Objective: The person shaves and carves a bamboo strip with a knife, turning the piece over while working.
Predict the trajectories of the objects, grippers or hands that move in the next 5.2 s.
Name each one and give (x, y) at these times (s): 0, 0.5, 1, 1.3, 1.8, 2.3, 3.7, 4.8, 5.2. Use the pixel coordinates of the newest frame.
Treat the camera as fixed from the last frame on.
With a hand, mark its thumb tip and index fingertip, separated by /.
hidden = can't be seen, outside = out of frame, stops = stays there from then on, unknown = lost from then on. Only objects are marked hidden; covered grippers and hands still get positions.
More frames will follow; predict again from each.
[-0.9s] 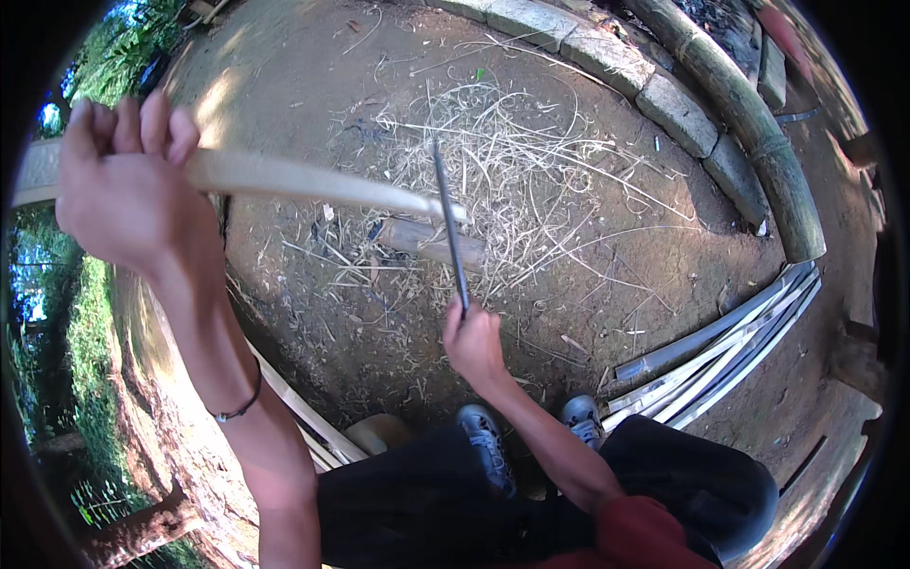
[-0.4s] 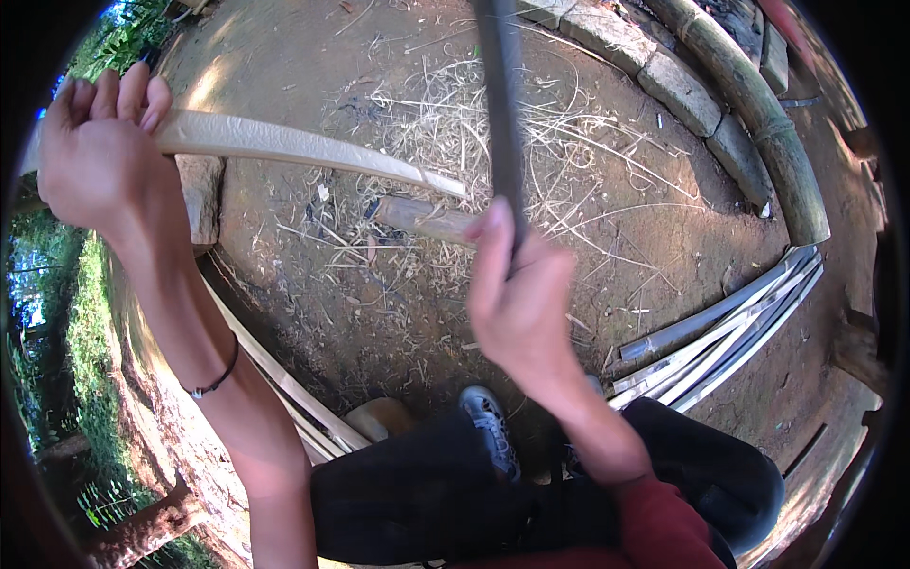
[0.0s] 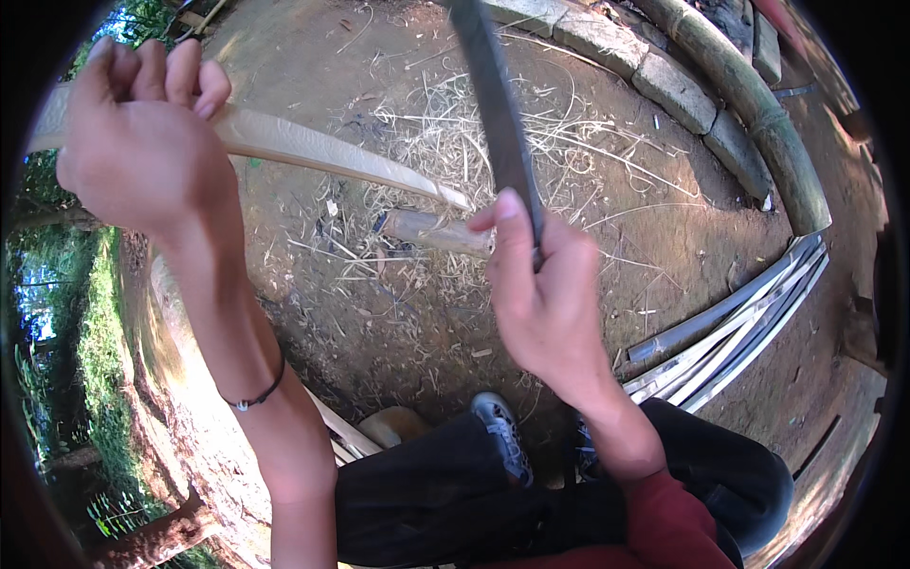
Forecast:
long pale bamboo strip: (270, 137) (294, 130) (285, 130) (287, 140) (277, 150) (250, 207) (232, 241) (244, 217) (251, 222)
large dark-bladed knife: (502, 121) (524, 108) (502, 149) (501, 144) (472, 206) (502, 117) (378, 209) (398, 201) (416, 201)
left hand: (123, 63)/(152, 50) (137, 36)/(164, 45) (121, 39)/(136, 81) (102, 57)/(130, 81) (87, 88)/(120, 110) (69, 175)/(104, 217) (73, 215)/(122, 244) (69, 186)/(121, 223) (66, 198)/(115, 232)
right hand: (502, 211)/(490, 255) (524, 200)/(498, 241) (510, 234)/(499, 267) (499, 230)/(479, 261) (470, 274)/(468, 289) (489, 225)/(476, 254) (411, 299)/(416, 320) (414, 293)/(420, 307) (428, 283)/(431, 302)

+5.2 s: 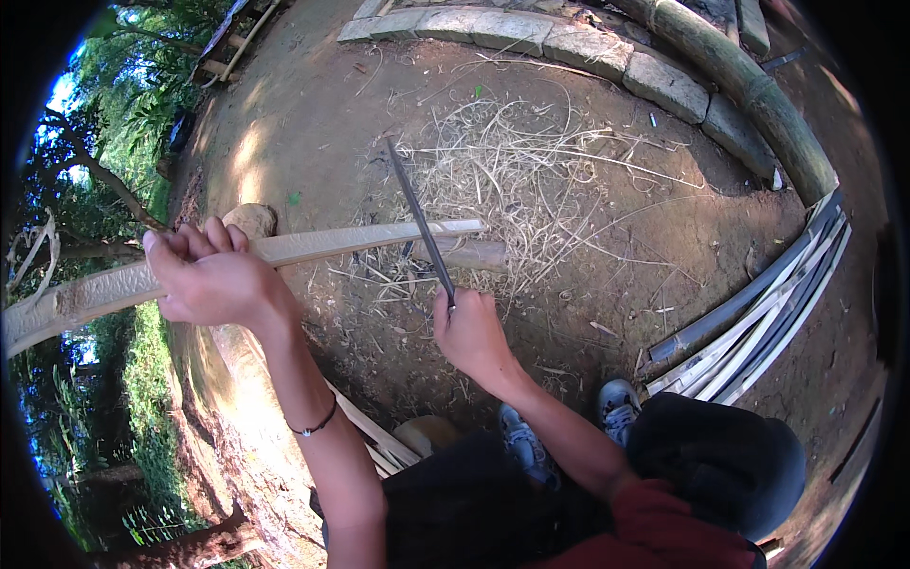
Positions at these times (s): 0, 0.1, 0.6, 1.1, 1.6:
long pale bamboo strip: (282, 249) (286, 246) (303, 221) (296, 195) (272, 238)
large dark-bladed knife: (422, 228) (403, 231) (477, 225) (489, 238) (473, 210)
left hand: (147, 232)/(187, 255) (145, 223)/(186, 245) (146, 194)/(189, 223) (159, 155)/(192, 180) (142, 223)/(167, 266)
right hand: (437, 295)/(444, 314) (434, 298)/(442, 315) (470, 282)/(473, 298) (484, 281)/(489, 299) (479, 272)/(480, 294)

